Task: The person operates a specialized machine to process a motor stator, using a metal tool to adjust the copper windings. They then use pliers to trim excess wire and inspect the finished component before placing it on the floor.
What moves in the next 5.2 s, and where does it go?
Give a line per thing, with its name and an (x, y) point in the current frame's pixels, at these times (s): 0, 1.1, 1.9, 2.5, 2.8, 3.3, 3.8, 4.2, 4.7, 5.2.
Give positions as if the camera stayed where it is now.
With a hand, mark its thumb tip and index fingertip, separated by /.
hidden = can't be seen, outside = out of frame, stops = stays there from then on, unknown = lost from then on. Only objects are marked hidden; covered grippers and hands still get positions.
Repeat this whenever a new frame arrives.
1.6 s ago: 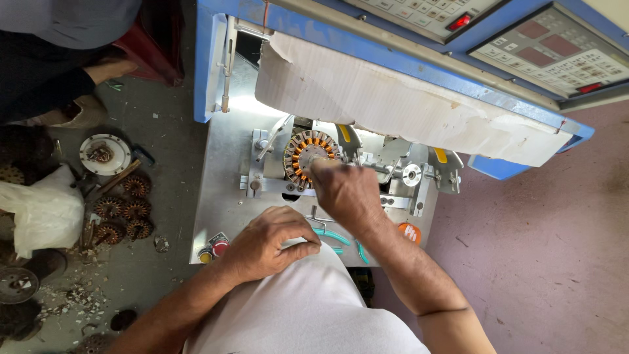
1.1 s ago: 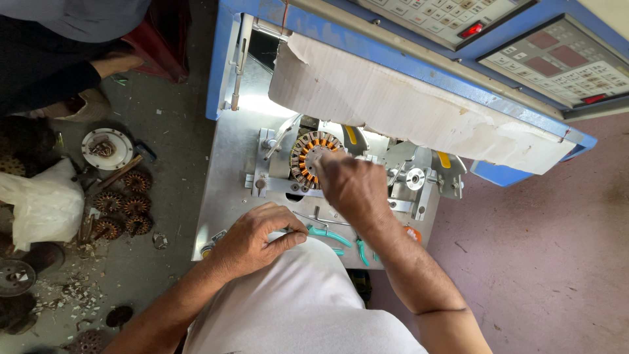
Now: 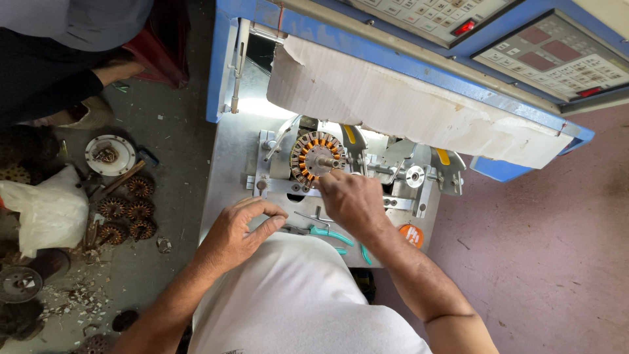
long metal hex key: (311, 217) (311, 217) (317, 228) (345, 204) (341, 195) (332, 195) (326, 196) (324, 196) (323, 204) (324, 197)
left hand: (282, 221)/(280, 218) (272, 226)/(271, 220) (303, 229)/(298, 223) (319, 180)/(306, 158) (312, 170)/(308, 161) (312, 168)/(311, 156) (311, 169)/(308, 152) (311, 169)/(307, 151) (309, 168)/(304, 150) (310, 166)/(305, 147)
right hand: (316, 179)/(336, 197) (351, 199)/(355, 199) (335, 232)/(339, 218) (351, 211)/(348, 205) (345, 207)/(343, 195) (333, 205)/(332, 193) (328, 205)/(325, 194) (324, 201)/(321, 190) (315, 209)/(312, 219) (320, 207)/(328, 208)

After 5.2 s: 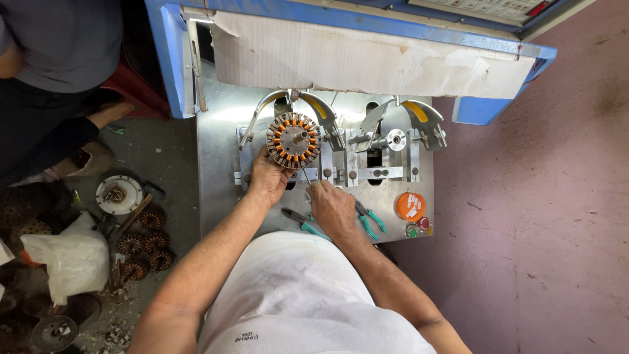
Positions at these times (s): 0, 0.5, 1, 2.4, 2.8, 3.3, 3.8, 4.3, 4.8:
copper-wound stator: (293, 140) (293, 146) (290, 151) outside outside outside outside stops
long metal hex key: (307, 178) (310, 203) (309, 219) stops
left hand: (290, 156)/(283, 139) (265, 154)/(277, 146) (274, 152)/(281, 140) outside outside outside outside outside outside
right hand: (309, 192)/(316, 192) (329, 226)/(329, 213) (296, 142)/(304, 135) outside outside outside outside outside outside

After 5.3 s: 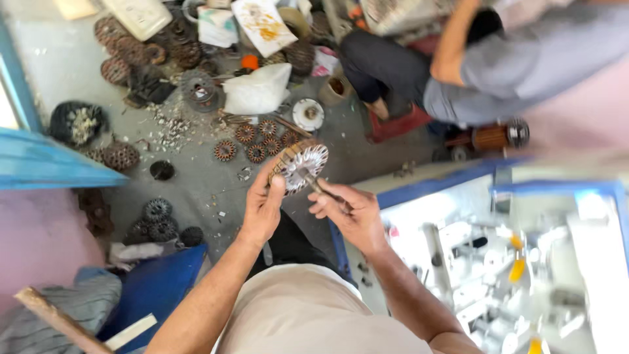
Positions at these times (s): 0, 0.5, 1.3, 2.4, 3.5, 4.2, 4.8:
unwound stator with white slot insulation: (300, 166) (554, 279) outside outside outside outside outside
left hand: (280, 179)/(286, 156) (479, 248)/(487, 215) (610, 344)/(602, 335) outside outside outside outside
right hand: (322, 200)/(319, 181) (484, 281)/(509, 270) outside outside outside outside outside

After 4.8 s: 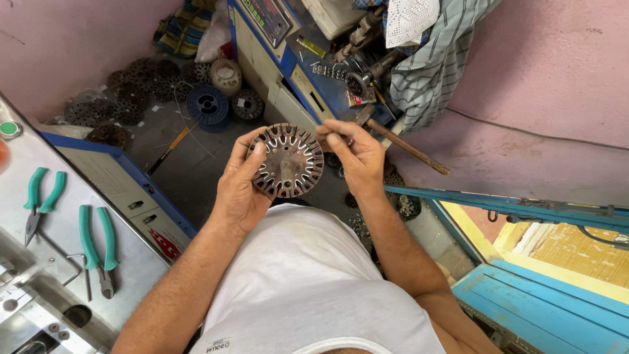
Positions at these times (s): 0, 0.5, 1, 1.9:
unwound stator with white slot insulation: (286, 161) (222, 200) outside outside
teal-handled needle-nose pliers: (40, 205) (40, 205) (40, 205) outside
left hand: (259, 144)/(266, 132) (187, 207)/(195, 188) outside/(68, 344) outside
right hand: (331, 136)/(327, 122) (263, 181)/(259, 168) (115, 327)/(103, 318) outside

